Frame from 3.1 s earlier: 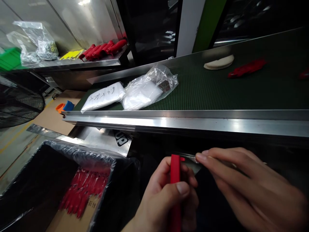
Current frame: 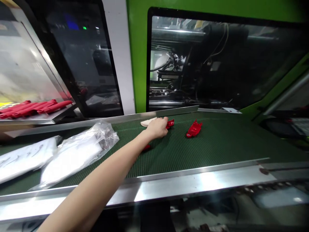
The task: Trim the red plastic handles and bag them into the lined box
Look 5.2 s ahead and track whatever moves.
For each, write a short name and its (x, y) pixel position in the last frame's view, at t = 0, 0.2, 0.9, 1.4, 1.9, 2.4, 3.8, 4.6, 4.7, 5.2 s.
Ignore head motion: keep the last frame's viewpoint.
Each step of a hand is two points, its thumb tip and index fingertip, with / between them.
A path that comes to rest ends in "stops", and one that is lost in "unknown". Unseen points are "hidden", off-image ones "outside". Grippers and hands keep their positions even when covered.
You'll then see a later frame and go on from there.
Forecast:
red plastic handle: (169, 124) (160, 116) outside outside outside outside outside outside outside outside
left hand: (171, 127)/(169, 120) (157, 123)/(157, 107) outside outside outside outside outside outside outside outside

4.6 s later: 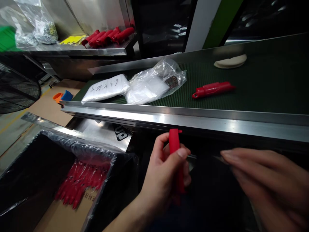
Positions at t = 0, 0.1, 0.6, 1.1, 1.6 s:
red plastic handle: (176, 164) (180, 175) (183, 177) (187, 183) (186, 185)
cream-handled trimming knife: (244, 166) (237, 156) (227, 154) (250, 148) (230, 163)
left hand: (184, 146)/(178, 139) (194, 157)/(182, 147) (199, 165)/(186, 154) (204, 177)/(190, 167) (191, 172)/(196, 163)
right hand: (236, 169)/(221, 157) (230, 165)/(213, 152) (218, 161)/(202, 149) (234, 158)/(223, 142) (223, 173)/(207, 160)

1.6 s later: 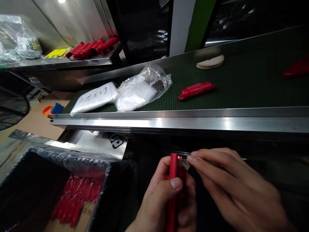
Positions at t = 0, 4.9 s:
red plastic handle: (173, 190) (119, 165)
cream-handled trimming knife: (212, 164) (226, 103)
left hand: (177, 177)/(183, 166) (128, 157)/(129, 152)
right hand: (208, 174)/(191, 162) (139, 100)/(144, 105)

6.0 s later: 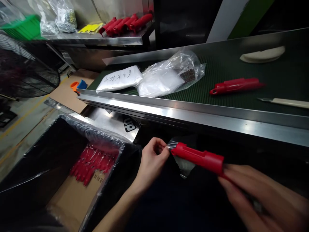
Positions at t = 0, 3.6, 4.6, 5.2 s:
red plastic handle: (237, 86) (191, 93) (142, 158) (159, 156)
small clear plastic bag: hidden hidden (175, 84) (173, 154)
right hand: (230, 188)/(223, 177) (206, 106)/(198, 84) (172, 82)/(177, 91) (179, 149)/(178, 147)

